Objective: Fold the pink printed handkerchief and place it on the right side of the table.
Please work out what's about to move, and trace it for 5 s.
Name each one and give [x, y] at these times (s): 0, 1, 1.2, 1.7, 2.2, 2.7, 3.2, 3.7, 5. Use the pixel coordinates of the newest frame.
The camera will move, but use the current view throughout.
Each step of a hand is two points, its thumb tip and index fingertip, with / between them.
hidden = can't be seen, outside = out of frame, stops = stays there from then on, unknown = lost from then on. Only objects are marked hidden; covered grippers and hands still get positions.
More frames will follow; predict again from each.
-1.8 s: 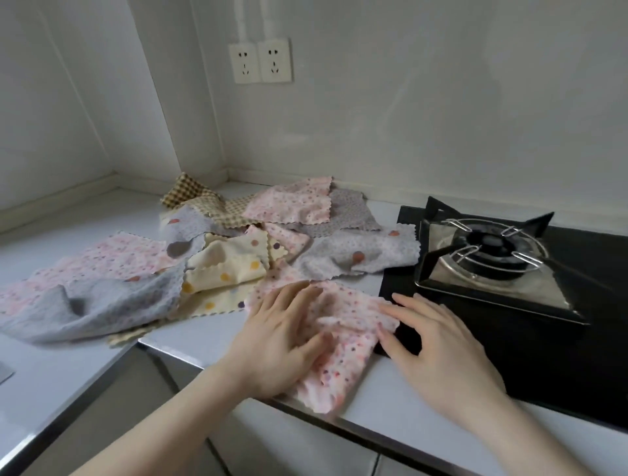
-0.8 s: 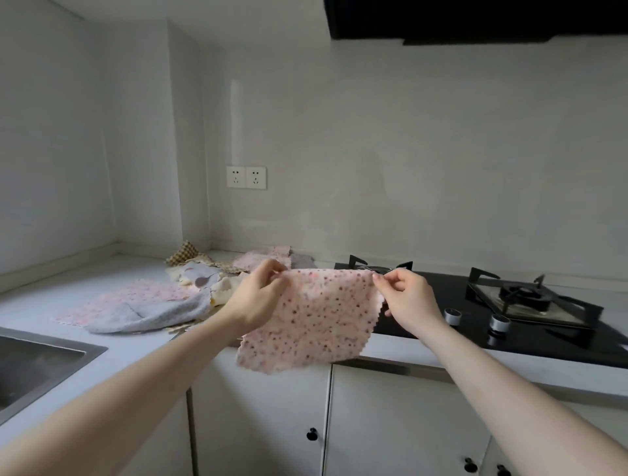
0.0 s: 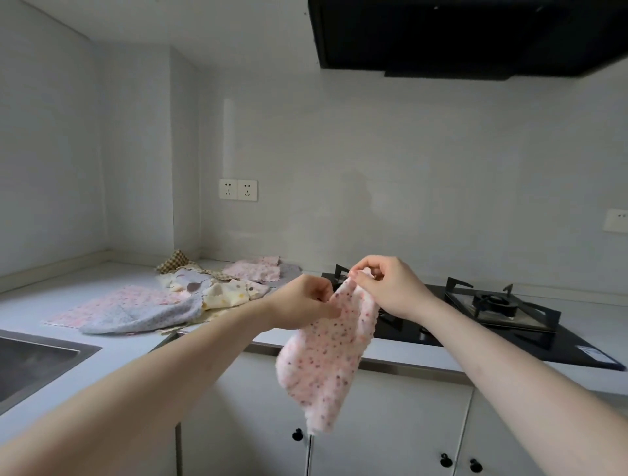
pink printed handkerchief: [329, 348] [336, 275] [335, 325] [326, 329] [320, 330] [319, 333] [324, 327] [305, 329] [304, 326]
left hand: [336, 312]/[320, 304] [302, 271]/[293, 271] [300, 330]/[284, 329] [284, 325]/[279, 325] [287, 316]/[282, 320] [289, 317]/[283, 320] [284, 317]/[285, 314] [278, 314]/[285, 314] [288, 322]/[290, 318]
right hand: [353, 270]/[351, 279] [389, 274]/[381, 274] [388, 326]/[379, 329] [365, 314]/[364, 311] [361, 318]/[361, 311] [358, 323]/[361, 320] [357, 303]/[361, 295] [309, 303]/[310, 297] [318, 320]/[323, 317]

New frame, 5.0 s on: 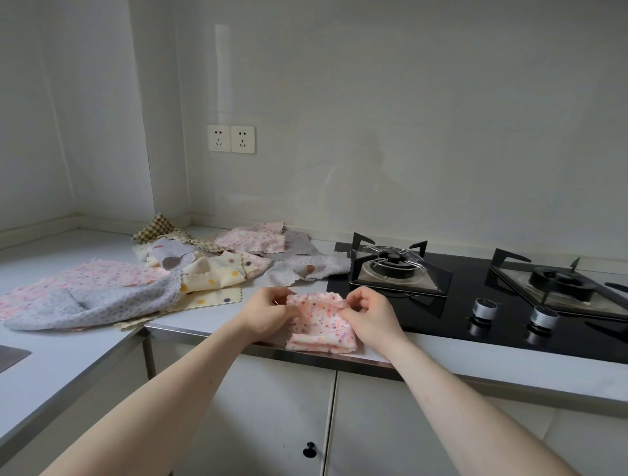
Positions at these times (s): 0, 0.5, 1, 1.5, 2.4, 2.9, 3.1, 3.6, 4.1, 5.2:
pink printed handkerchief: [320, 322] [322, 313] [324, 317] [322, 312] [325, 292] [334, 194] [363, 108] outside outside outside
left hand: [296, 312]/[299, 307] [299, 300]/[301, 300] [299, 315]/[302, 319] [305, 317]/[298, 316] [293, 303]/[287, 297] [294, 305]/[293, 303] [309, 270]/[307, 269] [515, 166]/[506, 158] outside outside
right hand: [337, 309]/[344, 305] [348, 307]/[344, 301] [354, 313]/[349, 313] [348, 316]/[348, 321] [337, 315]/[346, 319] [339, 312]/[344, 312] [360, 270]/[364, 277] [582, 175]/[580, 187] outside outside

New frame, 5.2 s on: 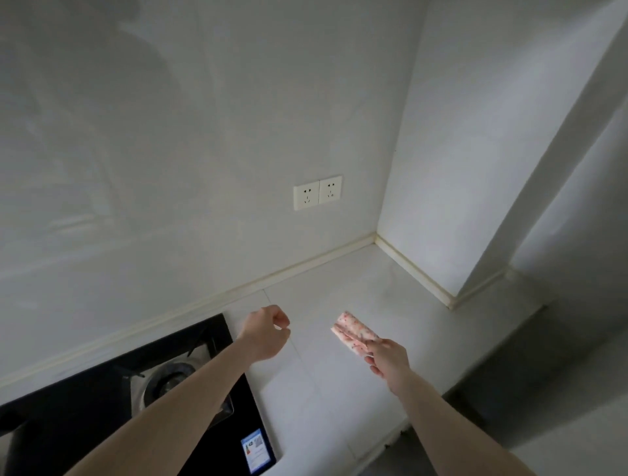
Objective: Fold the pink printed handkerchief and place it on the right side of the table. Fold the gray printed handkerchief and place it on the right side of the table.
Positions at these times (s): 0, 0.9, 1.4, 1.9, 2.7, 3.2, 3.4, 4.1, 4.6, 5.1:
pink printed handkerchief: [356, 335] [390, 275] [383, 259] [378, 245] [386, 255] hidden hidden hidden hidden hidden
left hand: [284, 327]/[287, 325] [304, 299]/[303, 294] [300, 302]/[300, 297] [297, 313]/[298, 308] [229, 429]/[229, 412] outside outside unknown
right hand: [366, 346]/[368, 345] [392, 298]/[394, 298] unknown

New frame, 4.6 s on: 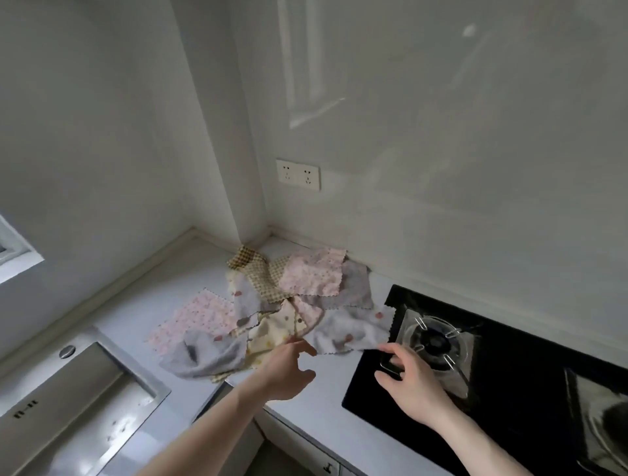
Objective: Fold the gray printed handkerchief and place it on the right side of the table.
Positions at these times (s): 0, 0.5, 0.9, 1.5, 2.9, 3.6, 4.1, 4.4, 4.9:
gray printed handkerchief: [349, 329] [349, 329] [349, 329] [349, 329] [365, 395] [381, 367] [371, 383] [368, 387] [370, 382]
left hand: [313, 368]/[316, 350] [320, 365]/[330, 345] [331, 374]/[336, 344] [323, 375]/[336, 359] [329, 381]/[328, 379] [338, 338]/[342, 340] [325, 376]/[328, 375] [317, 396]/[322, 391] [327, 371]/[330, 374]
right hand: [376, 374]/[377, 349] [356, 369]/[358, 349] [353, 379]/[352, 364] [355, 386]/[358, 370] [401, 416]/[405, 435] [418, 372]/[410, 367] [389, 414]/[388, 412] [379, 442]/[379, 440] [402, 426]/[396, 424]

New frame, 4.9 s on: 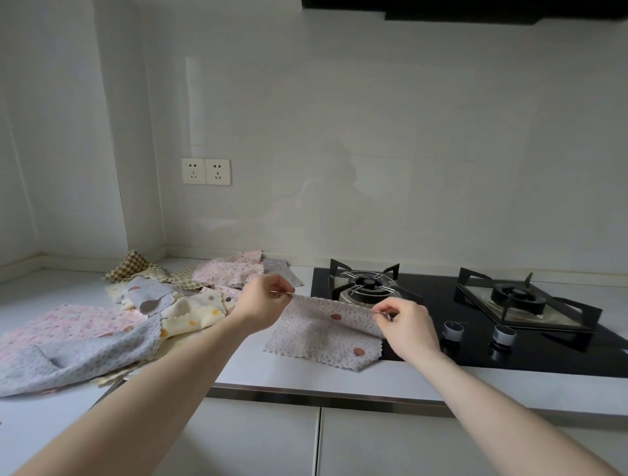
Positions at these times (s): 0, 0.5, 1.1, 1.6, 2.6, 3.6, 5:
gray printed handkerchief: [326, 332] [329, 343] [342, 346] [343, 342] [311, 347] [312, 345] [311, 327]
left hand: [286, 296]/[291, 295] [279, 350]/[278, 352] [329, 343]/[329, 328] [299, 339]/[293, 321] [283, 329]/[287, 318] [297, 322]/[292, 320] [287, 315]/[291, 313]
right hand: [377, 315]/[372, 315] [365, 361]/[367, 365] [374, 342]/[377, 341] [384, 333]/[392, 326] [292, 320]/[305, 312] [321, 324]/[329, 320] [332, 320]/[330, 316]

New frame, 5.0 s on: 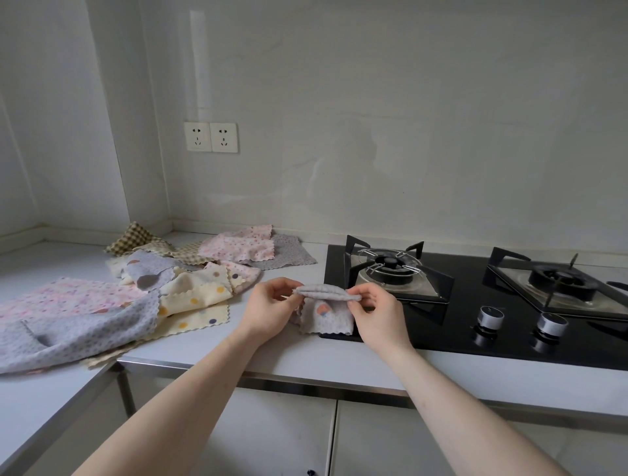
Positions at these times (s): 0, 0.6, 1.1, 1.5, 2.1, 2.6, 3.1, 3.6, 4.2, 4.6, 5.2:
gray printed handkerchief: [325, 308] [320, 306] [324, 307] [325, 307] [323, 309] [397, 211] outside outside outside outside outside
left hand: [299, 294]/[303, 292] [302, 309]/[303, 309] [315, 302]/[299, 279] [309, 305]/[309, 301] [306, 313]/[304, 304] [381, 196]/[370, 215] outside/[608, 146] outside outside outside outside
right hand: [350, 301]/[348, 296] [348, 310]/[349, 319] [340, 308]/[346, 287] [340, 316]/[343, 295] [337, 317]/[331, 307] [421, 208]/[417, 198] outside outside outside outside outside

